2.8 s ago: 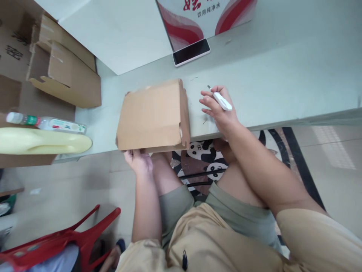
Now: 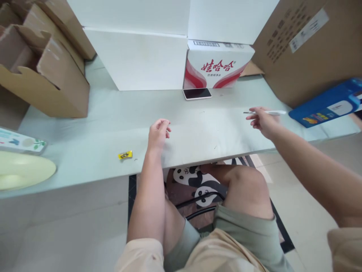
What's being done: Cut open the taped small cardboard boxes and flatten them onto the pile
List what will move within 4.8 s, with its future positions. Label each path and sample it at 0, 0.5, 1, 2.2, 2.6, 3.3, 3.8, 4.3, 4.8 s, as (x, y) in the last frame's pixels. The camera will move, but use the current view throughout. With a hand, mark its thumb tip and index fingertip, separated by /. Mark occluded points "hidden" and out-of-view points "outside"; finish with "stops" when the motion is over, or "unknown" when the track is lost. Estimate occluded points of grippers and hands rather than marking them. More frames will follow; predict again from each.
white utility knife: (270, 113) (189, 108) (54, 87) (226, 134) (235, 136) (214, 137) (219, 145) (213, 144) (249, 135)
small brown cardboard box: (45, 76) (45, 76) (54, 81) (190, 127) (188, 134) (169, 108) (189, 107) (183, 117) (182, 122)
left hand: (168, 122)/(170, 125) (143, 126)/(145, 132) (99, 125)/(112, 141) (135, 121)/(150, 121) (162, 115)/(158, 110) (130, 122)/(133, 115) unknown
right hand: (254, 111)/(249, 111) (181, 115)/(176, 114) (66, 103)/(43, 81) (210, 126)/(204, 119) (218, 129)/(210, 128) (207, 138)/(200, 123) (208, 142)/(197, 127) (204, 141)/(194, 131) (221, 137)/(215, 129)

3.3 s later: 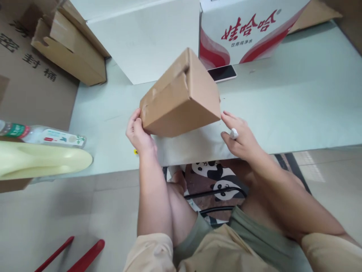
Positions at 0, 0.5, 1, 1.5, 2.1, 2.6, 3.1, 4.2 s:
white utility knife: (233, 134) (237, 149) (230, 145) (291, 139) (262, 150) (262, 152) (313, 148) (239, 124)
small brown cardboard box: (181, 97) (203, 95) (196, 107) (196, 112) (196, 111) (196, 110) (195, 111) (186, 118)
right hand: (224, 134)/(215, 115) (223, 143)/(207, 124) (219, 140)/(204, 128) (240, 141)/(232, 127) (237, 143)/(233, 145) (237, 146)/(237, 148) (293, 138)/(285, 138) (219, 138)/(228, 123)

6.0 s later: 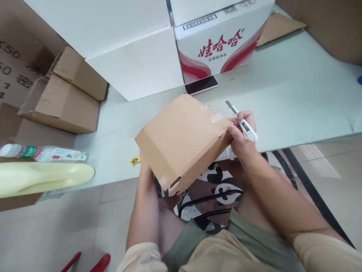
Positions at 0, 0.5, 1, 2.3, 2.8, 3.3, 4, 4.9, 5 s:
white utility knife: (244, 125) (233, 121) (242, 120) outside (332, 53) (178, 90) (41, 123) (205, 134) (211, 137)
small brown cardboard box: (182, 142) (187, 163) (196, 159) (300, 100) (302, 13) (279, 46) stops
small brown cardboard box: (61, 106) (61, 106) (61, 106) (61, 106) (61, 106) (61, 106) (70, 110) (184, 124) (182, 127)
right hand: (227, 125)/(237, 121) (216, 130)/(227, 118) (224, 116)/(225, 121) (309, 142)/(320, 155) (310, 59)/(295, 68) unknown

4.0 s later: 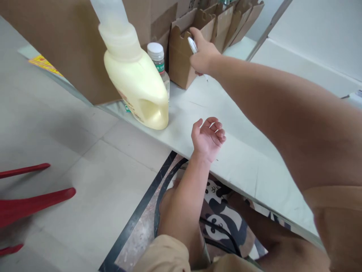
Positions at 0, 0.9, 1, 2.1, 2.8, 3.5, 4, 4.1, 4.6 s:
white utility knife: (193, 46) outside outside outside (361, 219) outside outside outside outside
small brown cardboard box: (188, 51) (297, 160) (294, 161) (266, 166) (285, 136) (280, 150) (279, 147) (282, 150) (288, 152)
left hand: (204, 119)/(215, 122) (253, 127)/(257, 126) (273, 134)/(277, 132) (288, 147)/(292, 143) (279, 147)/(264, 151) (329, 192)/(323, 180) (324, 191)/(321, 179) (327, 192)/(321, 179) (335, 195)/(325, 182)
right hand: (199, 59)/(196, 31) outside/(353, 178) outside/(351, 183) outside/(348, 191) (339, 204)/(350, 185) outside outside outside outside/(355, 211)

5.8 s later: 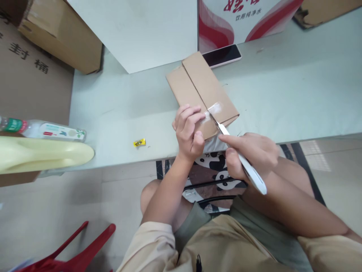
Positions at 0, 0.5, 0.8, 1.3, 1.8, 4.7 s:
white utility knife: (240, 156) (245, 146) (280, 118) (234, 118) (238, 116) (257, 112)
small brown cardboard box: (202, 95) (206, 93) (207, 94) (187, 97) (193, 98) (182, 111)
left hand: (201, 133)/(205, 117) (197, 131)/(203, 116) (194, 132)/(200, 117) (159, 131)/(160, 119) (169, 130)/(164, 120) (133, 123)/(140, 114)
right hand: (231, 146)/(217, 141) (233, 139)/(222, 135) (260, 124)/(261, 110) (225, 119)/(222, 105) (218, 126)/(229, 109) (236, 102)/(233, 108)

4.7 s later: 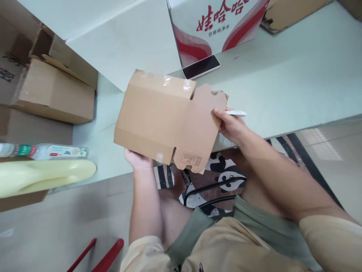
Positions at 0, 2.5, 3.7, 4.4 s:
white utility knife: (235, 113) (65, 109) (240, 107) (242, 101)
small brown cardboard box: (169, 121) hidden outside outside
small brown cardboard box: (55, 93) (55, 93) (202, 98) (186, 103)
left hand: (127, 137)/(133, 128) (90, 159)/(88, 162) (103, 140)/(112, 125) (138, 130)/(150, 122)
right hand: (213, 108)/(215, 112) (55, 119)/(62, 114) (215, 84)/(212, 94) (227, 94)/(211, 81)

